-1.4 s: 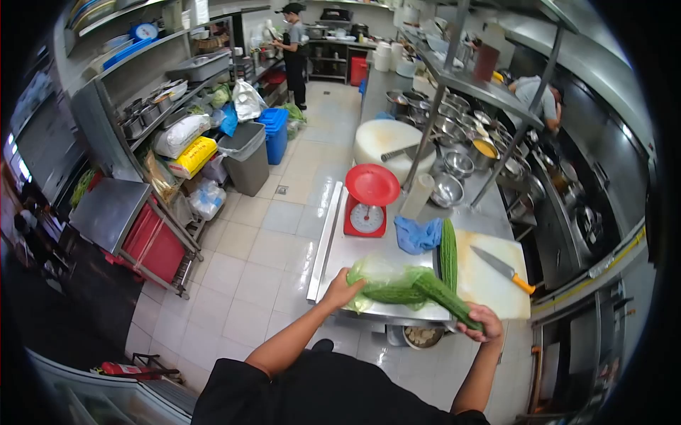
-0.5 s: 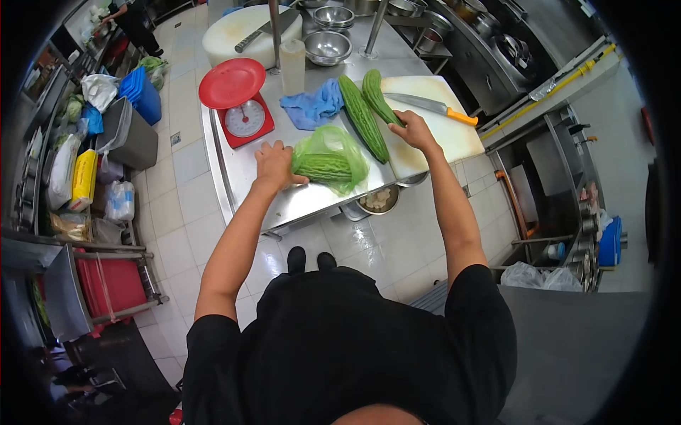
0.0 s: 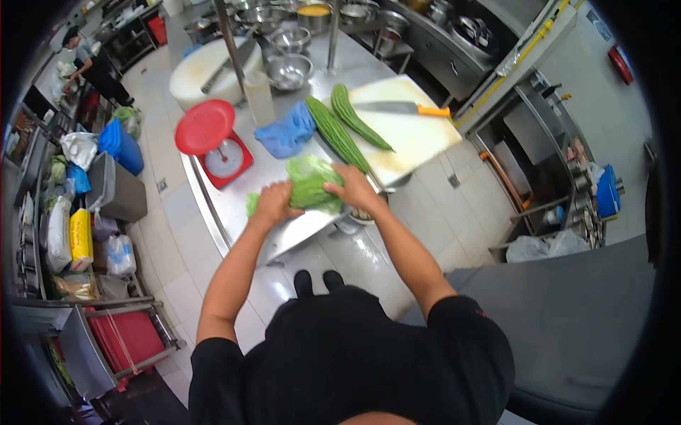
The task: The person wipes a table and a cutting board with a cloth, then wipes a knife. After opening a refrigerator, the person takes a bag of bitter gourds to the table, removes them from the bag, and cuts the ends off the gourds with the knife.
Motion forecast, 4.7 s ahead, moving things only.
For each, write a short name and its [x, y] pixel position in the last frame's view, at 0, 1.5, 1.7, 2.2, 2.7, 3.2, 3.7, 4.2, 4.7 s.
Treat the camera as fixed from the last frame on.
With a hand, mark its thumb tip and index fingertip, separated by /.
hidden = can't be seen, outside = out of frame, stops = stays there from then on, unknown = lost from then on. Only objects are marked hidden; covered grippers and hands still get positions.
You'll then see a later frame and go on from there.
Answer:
green plastic bag: [306, 183] [490, 199] [499, 175] [424, 123] [422, 132] stops
thick bitter gourd: [314, 190] [508, 200] [524, 207] [504, 204] [501, 195] [507, 125] [415, 159] [429, 128] [430, 117]
knife with orange handle: [404, 108] [404, 108] [404, 108] [404, 108] [404, 108] [404, 108] [400, 108] [431, 114] [459, 141]
left hand: [301, 213]/[291, 186] [482, 220]/[479, 215] [487, 170]/[486, 169] [421, 128]/[412, 132] [457, 135]/[444, 138] [484, 127]/[498, 157] [423, 164]/[411, 158] [430, 146]/[419, 120] [439, 122]/[433, 104]
right hand: [329, 184]/[335, 174] [520, 201]/[509, 190] [531, 208]/[524, 202] [509, 201]/[502, 200] [507, 190]/[498, 192] [506, 137]/[505, 115] [430, 120]/[429, 107] [459, 123]/[458, 120] [486, 141]/[476, 138]

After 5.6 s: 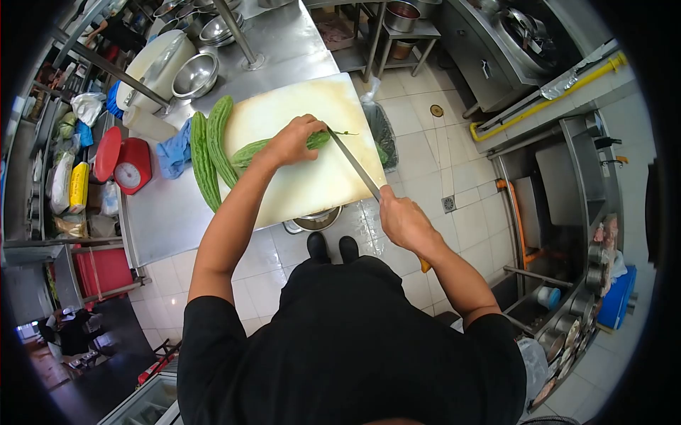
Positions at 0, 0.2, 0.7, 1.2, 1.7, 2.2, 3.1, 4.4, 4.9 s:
thick bitter gourd: [280, 148] [278, 148] [279, 148] [290, 148] [305, 134] [330, 145] [334, 139] [322, 141] [319, 140]
knife with orange handle: [375, 191] [374, 192] [357, 181] [395, 153] [420, 139] [402, 159] [368, 174] [383, 170] [384, 171]
left hand: [312, 150]/[325, 131] [313, 151]/[325, 131] [314, 151]/[325, 131] [290, 165]/[290, 132] [327, 121]/[311, 128] [342, 158]/[332, 132] [333, 145]/[327, 129] [328, 139]/[324, 126] [327, 140]/[323, 126]
right hand: [393, 208]/[391, 203] [391, 210]/[390, 204] [364, 195]/[364, 190] [398, 151]/[397, 155] [431, 142]/[423, 143] [416, 158]/[413, 161] [387, 163]/[388, 173] stops

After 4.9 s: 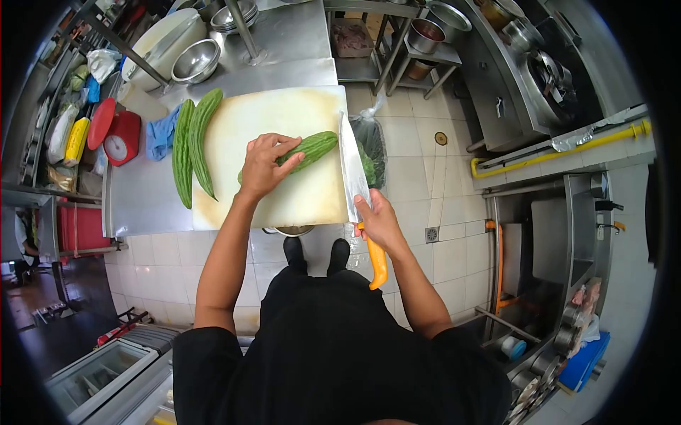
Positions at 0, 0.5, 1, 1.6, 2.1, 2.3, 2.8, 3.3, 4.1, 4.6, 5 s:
thick bitter gourd: [292, 155] [293, 154] [293, 156] [292, 156] [287, 161] [288, 160] [285, 160] [281, 161] stops
knife with orange handle: [359, 197] [358, 196] [359, 198] [345, 184] [338, 180] [338, 187] [325, 182] [311, 181] [293, 191] [298, 199] [298, 209]
left hand: [300, 157]/[298, 141] [300, 156]/[299, 141] [299, 152]/[300, 141] [298, 150]/[300, 143] [286, 162]/[287, 149] [285, 163]/[286, 150] [284, 159]/[281, 151] [279, 165]/[276, 160] [272, 167]/[269, 162] [254, 182]/[253, 172] [259, 184]/[254, 174]
right hand: [357, 197]/[357, 204] [356, 196]/[357, 204] [355, 195]/[359, 203] [337, 178]/[342, 185] [330, 175]/[334, 180] [331, 184]/[336, 189] [316, 175]/[321, 180] [303, 175]/[309, 181] [283, 185]/[291, 189] [289, 198]/[298, 201] [289, 209]/[297, 210]

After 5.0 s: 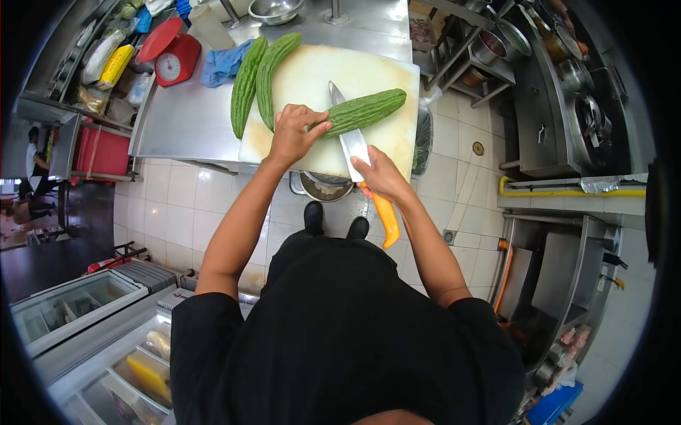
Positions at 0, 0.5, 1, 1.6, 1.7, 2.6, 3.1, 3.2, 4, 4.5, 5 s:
slender curved bitter gourd: [265, 79] [265, 79] [265, 79] [265, 79] [265, 79] [265, 79] [271, 79] [277, 77] [323, 97] [323, 95] [331, 101]
thick bitter gourd: [354, 115] [355, 113] [354, 72] [339, 70] [337, 67] [205, 110] [196, 110] stops
knife with orange handle: [360, 161] [351, 158] [368, 137] [359, 154] [358, 157] [353, 147] [379, 146] [392, 152] [423, 173] [421, 168] [438, 167]
left hand: [329, 127]/[326, 116] [379, 121]/[365, 93] [374, 80]/[361, 51] [359, 73]/[347, 48] [358, 71]/[345, 47] [197, 92]/[193, 95] [260, 105]/[281, 95] [279, 104]/[299, 95] [380, 109]/[391, 100] [379, 108]/[392, 99] [351, 116]/[356, 97]
right hand: [352, 159]/[357, 163] [343, 156]/[354, 162] [366, 138]/[370, 128] [360, 159]/[363, 150] [360, 160]/[363, 153] [353, 158]/[365, 157] [371, 153]/[375, 155] [388, 158]/[389, 162] [431, 193]/[430, 185] [429, 177]/[427, 172] [440, 167]/[439, 171]

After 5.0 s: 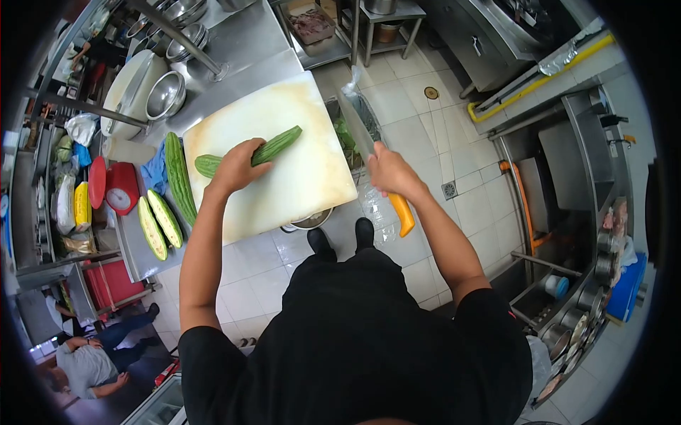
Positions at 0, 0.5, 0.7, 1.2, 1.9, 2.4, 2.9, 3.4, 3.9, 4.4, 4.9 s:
slender curved bitter gourd: [248, 159] [274, 163] [287, 166] [288, 161] [271, 186] [283, 180] [287, 173] [286, 172] [286, 173] stops
knife with orange handle: [372, 159] [380, 156] [370, 165] [361, 165] [373, 156] [376, 175] [366, 171] [363, 169] [360, 172] [358, 168] [355, 174]
left hand: [268, 165]/[263, 144] [296, 170]/[287, 152] [308, 173]/[301, 152] [305, 166]/[300, 150] [293, 193]/[291, 166] [302, 183]/[297, 163] [302, 176]/[296, 157] stops
right hand: [374, 159]/[377, 162] [379, 157]/[374, 160] [366, 166]/[367, 174] [358, 168]/[361, 177] [368, 155]/[370, 158] [371, 178]/[371, 180] [362, 172]/[364, 175] [359, 171]/[363, 178] [357, 173]/[356, 176] [353, 170]/[361, 174] [350, 175]/[355, 177]

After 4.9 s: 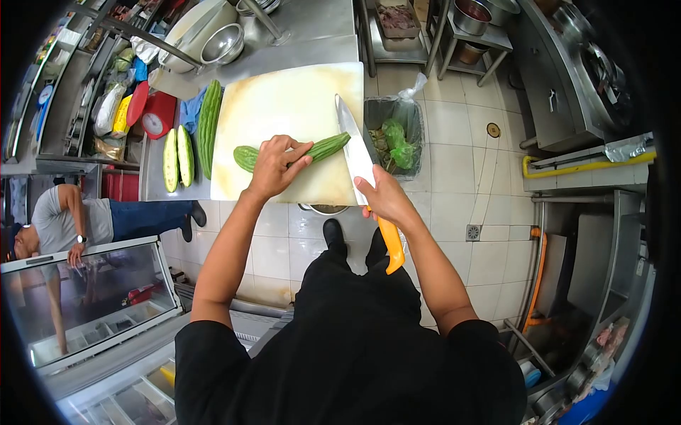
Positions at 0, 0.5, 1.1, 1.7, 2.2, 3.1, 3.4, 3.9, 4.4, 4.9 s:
slender curved bitter gourd: [294, 155] [301, 156] [310, 157] [311, 156] [309, 156] [305, 156] [307, 154] [298, 147] [292, 146] [286, 150]
knife with orange handle: [364, 182] [359, 188] [382, 189] [376, 202] [358, 200] [352, 198] [337, 197] [315, 183] [296, 190] [290, 187]
right hand: [357, 180]/[363, 184] [349, 185]/[355, 189] [374, 189]/[378, 192] [365, 202]/[369, 202] [349, 201]/[353, 202] [341, 194]/[348, 196] [327, 196]/[333, 196] [302, 178]/[310, 180] [286, 187]/[297, 189] [278, 182]/[286, 184]

